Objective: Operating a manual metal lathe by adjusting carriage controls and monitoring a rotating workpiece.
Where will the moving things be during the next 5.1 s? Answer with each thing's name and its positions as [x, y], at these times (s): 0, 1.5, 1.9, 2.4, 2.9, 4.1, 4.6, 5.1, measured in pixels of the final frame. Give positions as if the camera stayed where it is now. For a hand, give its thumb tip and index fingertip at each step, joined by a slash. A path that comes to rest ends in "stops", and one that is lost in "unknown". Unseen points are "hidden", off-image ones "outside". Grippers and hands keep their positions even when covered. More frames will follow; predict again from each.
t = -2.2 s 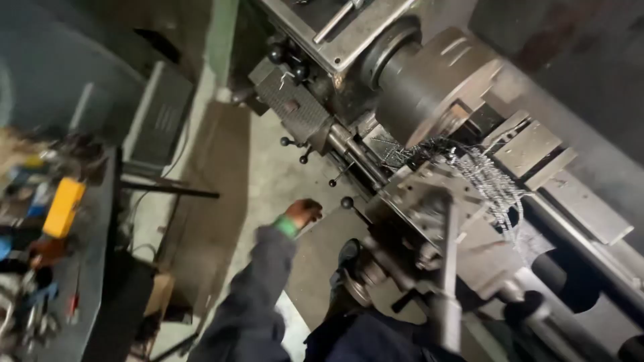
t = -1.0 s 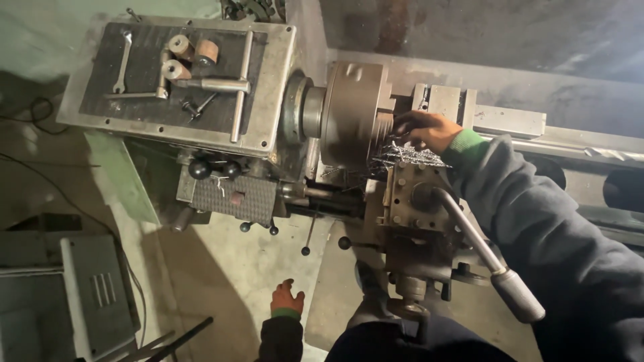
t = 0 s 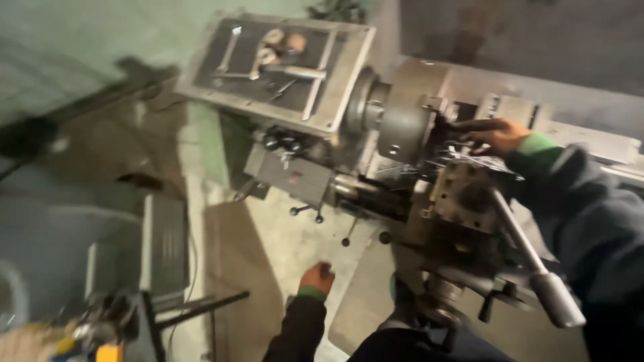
T-handle chuck key: [308, 73] [312, 37] [384, 156] [383, 171] [388, 156] [436, 23] stops
short rusty cylindrical workpiece: hidden hidden [465, 123] [465, 123] hidden [458, 125] [507, 149] [493, 168]
round three-jaw lathe chuck: [413, 113] [413, 113] [413, 113] [413, 113] [418, 105] [426, 96] stops
left hand: [330, 270]/[325, 261] [323, 50]/[317, 41] [379, 176]/[388, 161] [375, 188]/[386, 180] [391, 159]/[400, 142] [479, 130]/[477, 70] [444, 145]/[450, 120] [471, 186]/[490, 147]
right hand: [468, 135]/[454, 126] [500, 168]/[521, 142] [510, 172]/[526, 153] [493, 205]/[508, 173] [485, 208]/[506, 159] [456, 121]/[464, 123] [509, 158]/[518, 117] [483, 194]/[519, 128]

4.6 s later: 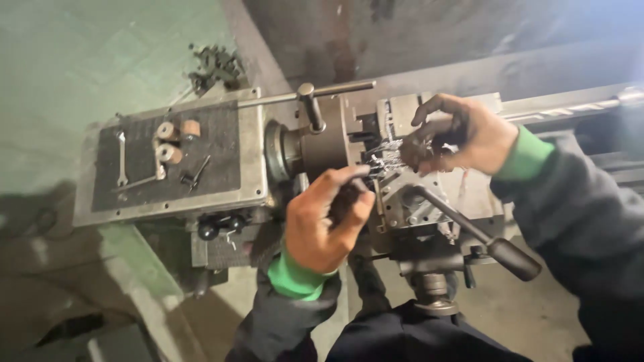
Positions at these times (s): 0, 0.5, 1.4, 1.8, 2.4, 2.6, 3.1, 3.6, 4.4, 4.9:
T-handle chuck key: [310, 101] [310, 101] [310, 101] [310, 101] [315, 94] [315, 108] [318, 122] [321, 122] [319, 78] [316, 99]
short rusty cylindrical workpiece: [418, 151] [419, 192] [422, 190] [379, 135] [420, 120] [436, 130] [416, 147] [370, 121] [361, 115] [359, 110]
left hand: [371, 195]/[364, 171] [413, 224]/[411, 192] [410, 210]/[409, 168] [306, 113]/[299, 91] [316, 114]/[305, 71] [314, 118]/[307, 90] [317, 125]/[307, 103] [320, 132]/[313, 110] [314, 95]/[330, 78] [343, 106]/[302, 61]
right hand: [425, 167]/[413, 129] [426, 226]/[422, 155] [437, 216]/[424, 171] [384, 145]/[382, 133] [431, 140]/[419, 131] [442, 153]/[436, 141] [438, 174]/[432, 162] [383, 159]/[377, 155] [369, 146]/[378, 148] [371, 149]/[373, 145]

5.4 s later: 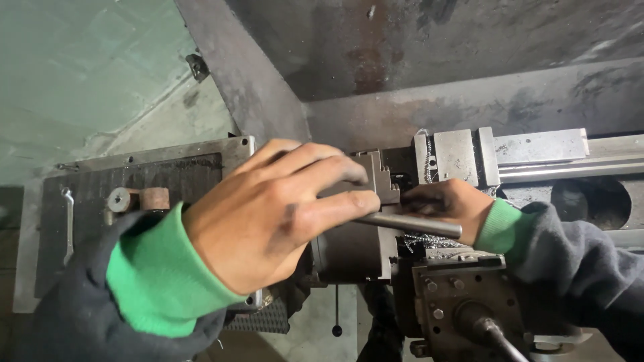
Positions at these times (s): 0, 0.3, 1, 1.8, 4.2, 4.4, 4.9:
T-handle chuck key: [362, 215] [347, 198] [337, 199] [333, 326] hidden hidden outside
thin spindle lever with ball knob: [337, 314] [337, 314] [337, 314] [337, 314] [338, 293] [337, 301] outside
left hand: [310, 215]/[368, 193] [343, 236]/[352, 162] [324, 199]/[343, 186] [319, 297]/[332, 277] [343, 312]/[325, 304] [339, 320]/[325, 303] outside
right hand: [410, 222]/[399, 204] [432, 212]/[419, 200] [493, 204]/[480, 143] outside/[379, 311] unknown

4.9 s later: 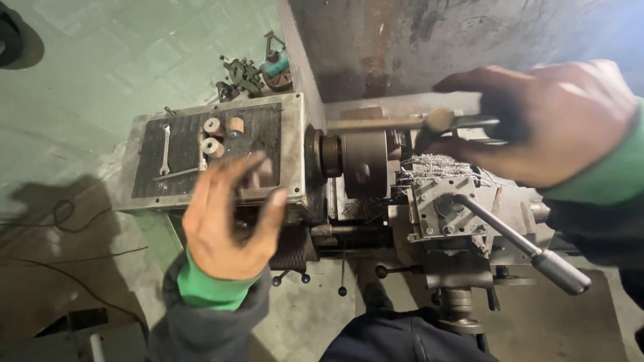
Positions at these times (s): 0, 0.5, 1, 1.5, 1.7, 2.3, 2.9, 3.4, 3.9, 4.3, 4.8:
T-handle chuck key: [430, 128] [352, 113] [345, 200] [353, 207] [348, 144] [359, 90] [348, 88] [277, 161] [263, 163] stops
round three-jaw lathe chuck: [366, 156] [366, 156] [362, 145] [358, 153] [352, 158] [355, 150] stops
long tool post clamp handle: [525, 245] [525, 245] [525, 245] [525, 245] [525, 245] hidden hidden [529, 256] [536, 241] [558, 224] [592, 222]
carriage handwheel: [508, 280] [508, 280] [508, 280] [508, 280] [508, 280] hidden hidden hidden hidden [472, 292] [470, 293]
left hand: [296, 189]/[271, 155] [361, 129]/[346, 114] [352, 213]/[343, 191] [343, 218]/[345, 188] [357, 154]/[331, 121] [358, 93]/[345, 80] [352, 90]/[348, 79] [280, 181]/[282, 151] [625, 291]/outside [630, 265]/[625, 252] outside
right hand: [438, 152]/[441, 80] [379, 112]/[380, 89] [380, 197]/[372, 180] [385, 215]/[368, 192] [369, 154]/[371, 133] [356, 114]/[384, 93] [365, 116]/[391, 83] [473, 276]/[490, 261] [527, 290]/[528, 294] [459, 308]/[454, 310] [477, 310]/[478, 315]

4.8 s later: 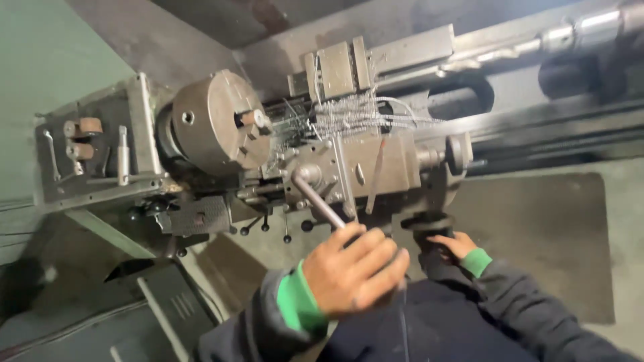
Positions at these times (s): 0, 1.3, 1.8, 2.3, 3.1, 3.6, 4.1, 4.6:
long tool post clamp handle: [340, 225] [300, 195] [300, 195] [300, 195] [337, 242] [362, 184] [270, 159] [270, 159]
square tool post with bolts: [314, 176] [314, 176] [314, 176] [314, 176] [314, 176] [314, 176] [323, 190] [315, 188]
tangle of metal shavings: [344, 116] hidden [335, 126] [386, 7] hidden hidden hidden hidden
carriage handwheel: [428, 223] hidden hidden hidden hidden [410, 252] stops
thin flat metal strip: [375, 176] [375, 176] [375, 176] [375, 176] [375, 176] [407, 213] [440, 251] [429, 227]
left hand: [401, 278]/[404, 255] [281, 252]/[277, 249] [285, 245]/[281, 242] [286, 235]/[282, 230] [397, 281]/[392, 274] [386, 133]/[377, 122] [301, 140]/[327, 136] [293, 209]/[277, 192]
right hand: [430, 240]/[431, 244] [338, 156]/[327, 128] [337, 129]/[329, 111] outside [466, 231]/[468, 224] [397, 227]/[392, 223] [440, 275]/[437, 278] [436, 241]/[434, 250]

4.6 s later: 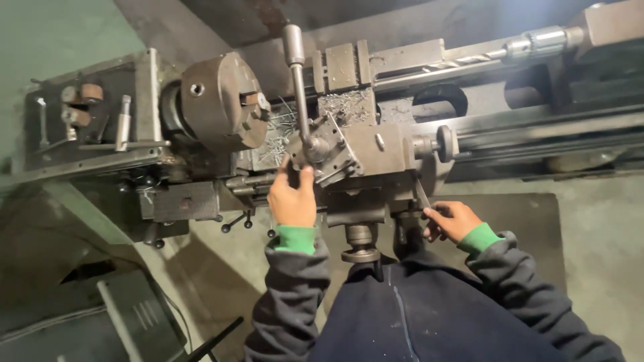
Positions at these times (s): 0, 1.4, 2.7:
long tool post clamp handle: [299, 85] [299, 85] [394, 115]
left hand: [303, 165]/[287, 150] [303, 175]/[290, 162] [410, 71]/[377, 67]
right hand: [429, 211]/[427, 221] [423, 206]/[451, 201] [403, 147]/[402, 105]

